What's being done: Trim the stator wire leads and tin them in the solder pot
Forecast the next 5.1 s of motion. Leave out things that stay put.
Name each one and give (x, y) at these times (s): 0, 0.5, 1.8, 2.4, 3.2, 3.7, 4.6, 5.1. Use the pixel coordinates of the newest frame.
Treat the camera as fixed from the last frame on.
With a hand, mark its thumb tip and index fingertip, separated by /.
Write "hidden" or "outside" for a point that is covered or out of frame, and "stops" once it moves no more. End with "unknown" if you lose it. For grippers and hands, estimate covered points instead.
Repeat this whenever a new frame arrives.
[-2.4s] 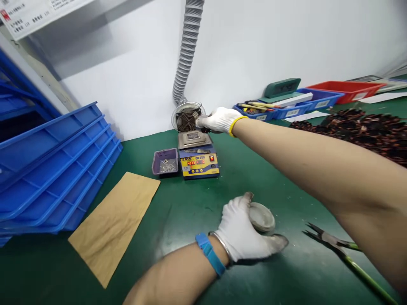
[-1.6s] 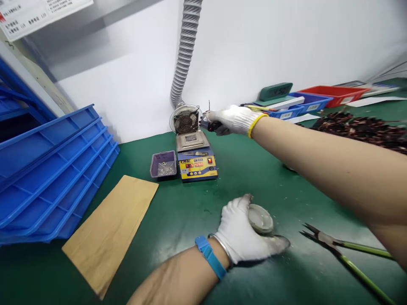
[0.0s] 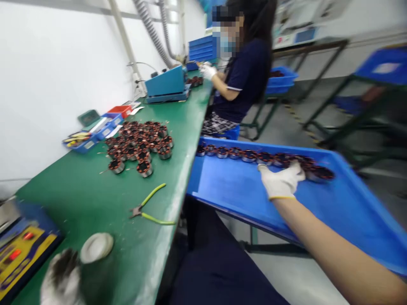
copper-wound stator: (145, 168) (145, 167) (131, 282) (135, 270) (139, 267) (136, 270) (139, 269) (140, 271)
left hand: (79, 258)/(66, 244) (158, 276)/(140, 240) (132, 284)/(131, 271) (136, 268)/(140, 269) (135, 264)/(139, 268) (136, 265)/(139, 270) stops
right hand: (257, 164)/(284, 155) (140, 172)/(144, 169) unknown

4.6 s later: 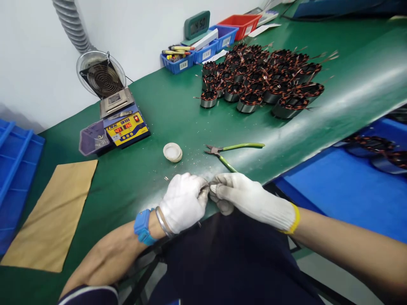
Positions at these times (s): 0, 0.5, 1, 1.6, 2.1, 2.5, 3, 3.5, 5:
copper-wound stator: (203, 191) (202, 192) (202, 192) (196, 191) (185, 191) (197, 195) (195, 186) (197, 190) (199, 192)
left hand: (203, 188)/(203, 192) (204, 189)/(203, 193) (204, 189)/(204, 193) (200, 192)/(197, 179) (189, 193)/(190, 181) (197, 190)/(202, 190) (196, 186)/(198, 189) (198, 186)/(199, 191) (200, 188)/(201, 192)
right hand: (212, 188)/(213, 197) (212, 189)/(215, 198) (216, 189)/(211, 190) (231, 198)/(227, 189) (208, 203)/(205, 195) (208, 190)/(206, 191) (211, 193)/(208, 192) (207, 186)/(207, 191) (213, 189)/(206, 190)

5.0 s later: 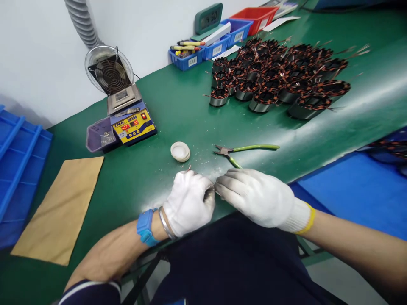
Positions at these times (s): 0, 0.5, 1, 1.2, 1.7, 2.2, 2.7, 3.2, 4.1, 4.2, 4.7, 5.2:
copper-wound stator: (207, 194) (207, 194) (201, 189) (200, 191) (209, 196) (205, 192) (206, 194) (208, 197) (209, 198) (209, 198) (204, 188) (202, 196)
left hand: (209, 190)/(209, 194) (208, 190)/(210, 194) (202, 193)/(203, 168) (200, 191)/(200, 178) (212, 190)/(212, 195) (208, 187)/(210, 192) (209, 189)/(210, 195) (212, 192)/(212, 197) (212, 193)/(211, 197) (212, 193)/(211, 197) (206, 185)/(208, 181) (207, 194)/(209, 198)
right hand: (223, 191)/(214, 192) (226, 192)/(215, 189) (225, 204)/(221, 190) (220, 214)/(213, 196) (221, 193)/(215, 193) (227, 193)/(216, 187) (217, 190)/(216, 196) (219, 192)/(217, 198) (220, 192)/(221, 203) (221, 193)/(221, 203) (227, 178)/(233, 182) (215, 197)/(214, 202)

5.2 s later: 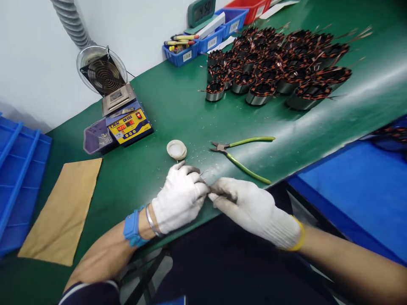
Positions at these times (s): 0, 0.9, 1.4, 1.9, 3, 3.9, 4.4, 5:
copper-wound stator: (200, 193) (201, 191) (203, 194) (202, 195) hidden (196, 185) stops
green-handled cutting pliers: (230, 151) (230, 151) (230, 151) (230, 151) (230, 151) (230, 148) (230, 196) (224, 200)
left hand: (204, 192)/(207, 195) (206, 187)/(206, 193) (207, 188)/(205, 192) (206, 189)/(205, 193) (203, 187)/(202, 191) (198, 180)/(197, 186) stops
right hand: (213, 194)/(211, 199) (212, 185)/(211, 191) (214, 187)/(214, 195) (213, 187)/(214, 194) (229, 167)/(234, 175) (237, 155)/(243, 145) (243, 226)/(225, 210) (224, 224)/(215, 211)

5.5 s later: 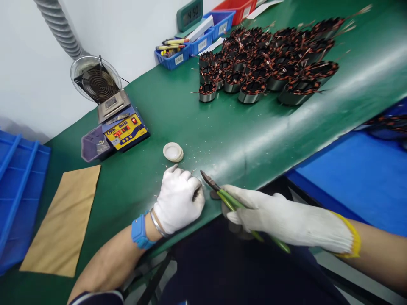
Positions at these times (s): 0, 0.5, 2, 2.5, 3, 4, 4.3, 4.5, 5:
copper-wound stator: (196, 193) (197, 196) (189, 183) (194, 195) (182, 190) (187, 185) (190, 182) (191, 184) (194, 187)
green-handled cutting pliers: (224, 195) (221, 192) (225, 191) (228, 189) (219, 198) (214, 198) (234, 153) (232, 150) (233, 147)
left hand: (197, 186)/(196, 192) (200, 190)/(199, 195) (189, 180)/(191, 185) (200, 193)/(190, 192) (185, 187)/(180, 186) (188, 185)/(188, 193) (192, 182)/(190, 188) (193, 178)/(192, 180) (198, 194)/(187, 187)
right hand: (222, 217)/(219, 209) (217, 215)/(220, 208) (223, 215)/(212, 199) (227, 207)/(217, 196) (221, 223)/(218, 214) (219, 216)/(212, 208) (237, 165)/(234, 150) (228, 159)/(232, 142) (198, 196)/(186, 174)

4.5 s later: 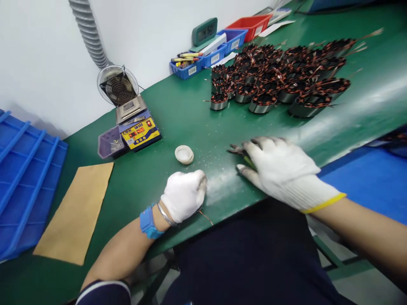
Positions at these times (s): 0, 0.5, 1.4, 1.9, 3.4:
copper-wound stator: (200, 185) (203, 188) (205, 176) (213, 172) (215, 155)
small round white flux dish: (184, 154) (184, 154) (184, 154) (184, 154) (191, 160)
left hand: (203, 180)/(201, 182) (207, 195)/(196, 188) (217, 186)/(207, 169) unknown
right hand: (238, 164)/(242, 149) (207, 198)/(196, 175) (216, 179)/(212, 143) (211, 180)/(206, 152) (214, 165)/(206, 140)

